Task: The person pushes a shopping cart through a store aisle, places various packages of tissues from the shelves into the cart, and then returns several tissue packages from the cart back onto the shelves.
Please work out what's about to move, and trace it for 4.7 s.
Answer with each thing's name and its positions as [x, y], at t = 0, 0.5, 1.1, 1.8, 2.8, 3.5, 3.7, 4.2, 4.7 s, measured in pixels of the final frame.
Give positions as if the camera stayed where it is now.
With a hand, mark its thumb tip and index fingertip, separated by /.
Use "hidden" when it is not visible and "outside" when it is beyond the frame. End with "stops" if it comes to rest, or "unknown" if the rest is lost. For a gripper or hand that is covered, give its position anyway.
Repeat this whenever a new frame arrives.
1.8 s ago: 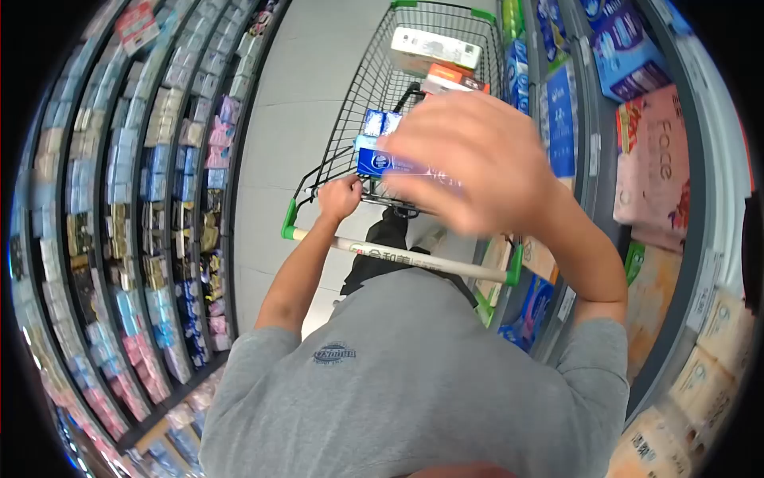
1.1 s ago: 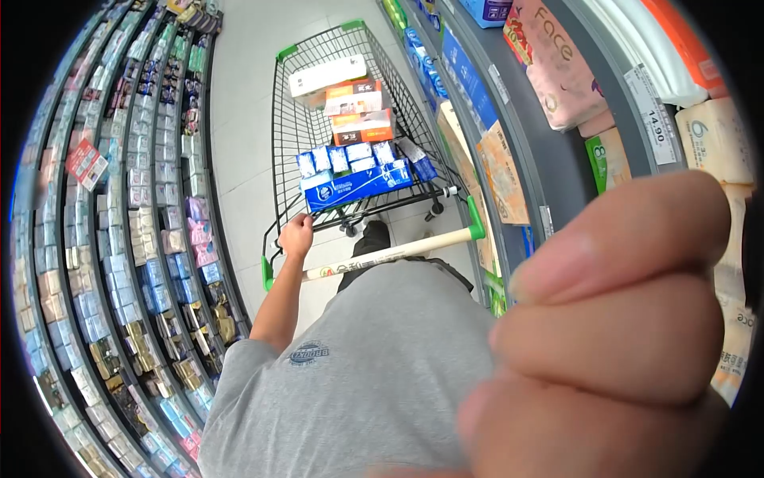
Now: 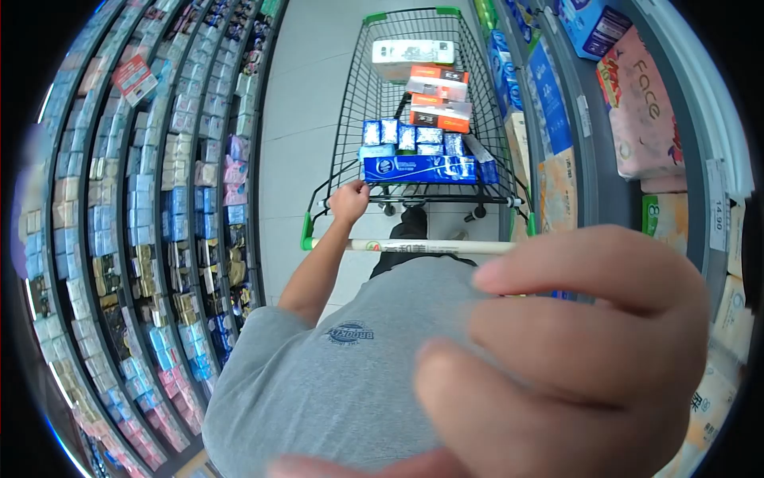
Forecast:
wire shopping cart with green corners: [415, 129] [415, 128] [415, 125] [412, 126] [434, 131] [430, 127] [425, 122] [421, 120] [429, 128]
beige tissue pack with green trim: hidden hidden hidden hidden [632, 342] [614, 354] [621, 352] stops
right hand: [469, 372]/[479, 349] [446, 375]/[455, 353] [454, 374]/[466, 352] [377, 341]/[391, 310] [646, 352]/[651, 356] [625, 392]/[628, 398] [626, 389]/[630, 394] [628, 381]/[633, 384] [624, 379]/[627, 383]

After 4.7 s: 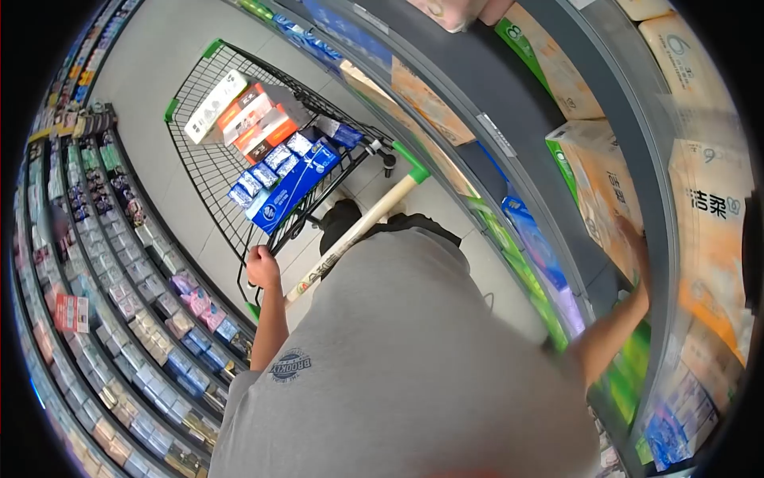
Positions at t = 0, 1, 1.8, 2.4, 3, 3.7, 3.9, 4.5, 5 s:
wire shopping cart with green corners: [269, 155] [261, 159] [254, 187] [253, 202] [247, 204] [261, 166] [258, 162] [251, 176] [267, 212]
beige tissue pack with green trim: [599, 191] [540, 152] [265, 186] [165, 117] [171, 100] [211, 98] [221, 98] stops
left hand: [260, 248]/[266, 249] [261, 248]/[264, 249] [261, 249]/[264, 247] [264, 252]/[270, 250] [266, 254]/[270, 255] [265, 251]/[272, 250] [265, 251]/[273, 251] [262, 248]/[268, 244] [276, 276]/[280, 272]
right hand: [620, 215]/[628, 213] [572, 228]/[633, 232] [242, 206]/[191, 174] [137, 144]/[115, 124] [161, 113]/[148, 96] [273, 101]/[274, 100] [345, 148]/[345, 144] [360, 190]/[373, 189] [384, 230]/[391, 219]

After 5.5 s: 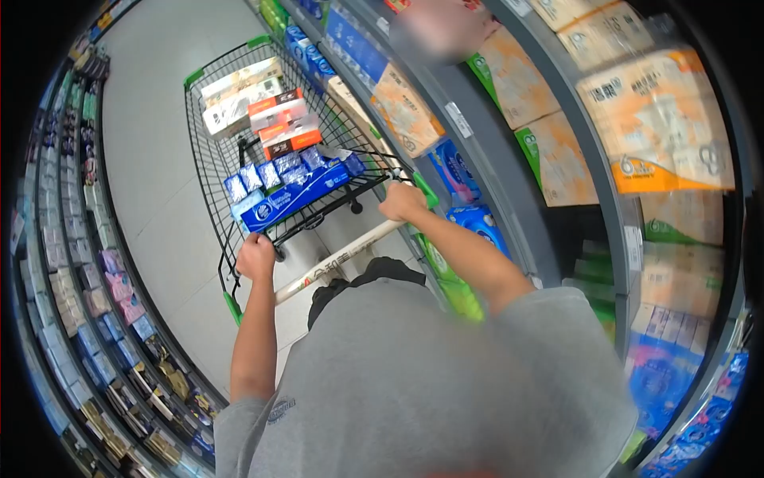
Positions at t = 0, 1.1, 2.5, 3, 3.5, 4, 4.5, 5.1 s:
wire shopping cart with green corners: [281, 155] [315, 207] [306, 224] [298, 224] [301, 223] [295, 228] [291, 238] [291, 240]
beige tissue pack with orange trim: [657, 122] [657, 122] [648, 204] [650, 209] [645, 192] [637, 172] [530, 171] [301, 250]
left hand: [259, 238]/[260, 237] [293, 287]/[292, 284] [295, 297]/[293, 296] [285, 296]/[284, 295] stops
right hand: [387, 205]/[396, 200] [417, 259]/[422, 260] [646, 252]/[654, 244] [644, 257]/[661, 246] unknown

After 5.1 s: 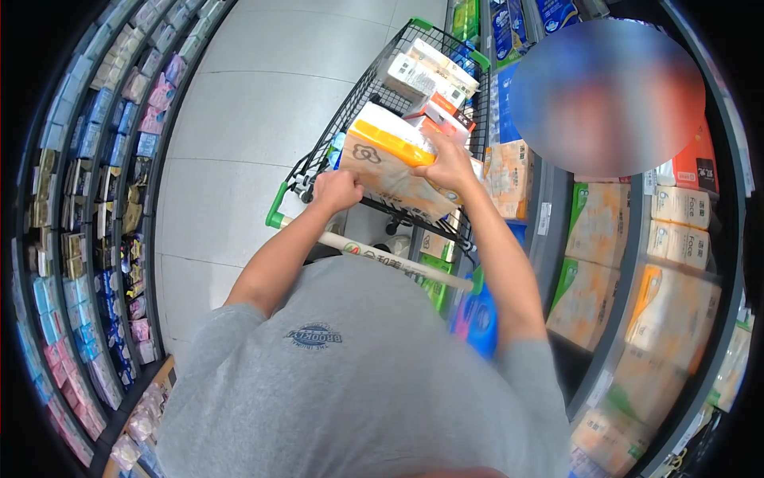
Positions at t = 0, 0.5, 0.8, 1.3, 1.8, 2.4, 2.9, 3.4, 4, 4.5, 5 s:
wire shopping cart with green corners: [403, 143] [418, 140] [437, 144] [434, 138] [430, 141] [436, 140] [419, 143] [416, 146] [415, 149] [416, 149] [426, 154]
beige tissue pack with orange trim: [400, 161] [389, 145] stops
beige tissue pack with orange trim: [671, 313] [671, 313] [671, 313] [662, 335] [661, 334] [670, 334] [689, 304] [637, 215] [494, 194] [486, 188] [487, 190]
right hand: [414, 173]/[424, 134] [436, 217]/[440, 199] [541, 232]/[543, 226] [683, 353]/[674, 356] [678, 351]/[675, 353] [669, 352]/[677, 364] [675, 343]/[698, 364] [645, 301]/[673, 290] [505, 180]/[539, 187] [487, 214]/[515, 209] [485, 262]/[490, 256]

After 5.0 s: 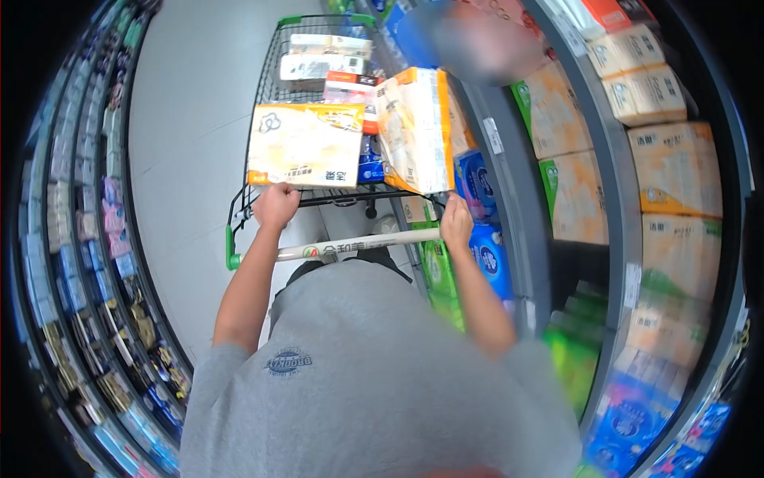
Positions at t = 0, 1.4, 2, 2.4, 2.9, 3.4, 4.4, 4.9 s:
wire shopping cart with green corners: [334, 134] [340, 130] [329, 121] [329, 120] [334, 129] [344, 136] [372, 119] [372, 127]
left hand: [292, 194]/[291, 194] [294, 194]/[291, 193] [295, 194]/[293, 194] [294, 195]/[293, 195] [293, 200]/[292, 199] [301, 208]/[298, 206] [328, 205]/[322, 208] [351, 215]/[345, 219]
right hand: [450, 199]/[454, 191] [446, 209]/[451, 206] [443, 204]/[453, 203] [446, 207]/[454, 205] [444, 206]/[452, 205] [443, 202]/[446, 199] [473, 161]/[475, 162] [487, 171]/[491, 169]

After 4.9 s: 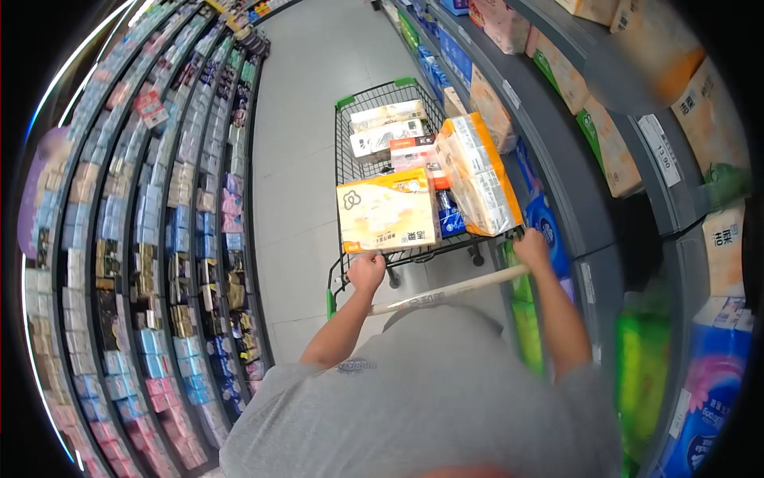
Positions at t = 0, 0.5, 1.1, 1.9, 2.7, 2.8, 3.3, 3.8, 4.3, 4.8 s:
wire shopping cart with green corners: [403, 189] [394, 203] [409, 183] [415, 178] [447, 193] [445, 200] [458, 226] [469, 244] [449, 251] [439, 289]
left hand: [376, 257]/[375, 259] [373, 271]/[373, 273] [373, 266]/[373, 265] [385, 269]/[385, 271] [402, 286]/[400, 288] [403, 291]/[402, 292] [409, 306]/[406, 305] [418, 325]/[415, 323] [412, 333]/[408, 331] [414, 365]/[412, 362]
right hand: [516, 240]/[525, 239] [521, 254]/[529, 251] [531, 241]/[539, 243] [539, 236]/[545, 237] [555, 250]/[555, 249] [556, 252]/[556, 251] [563, 266]/[565, 266] [576, 289]/[579, 293] [579, 302]/[582, 300] [585, 339]/[594, 333]

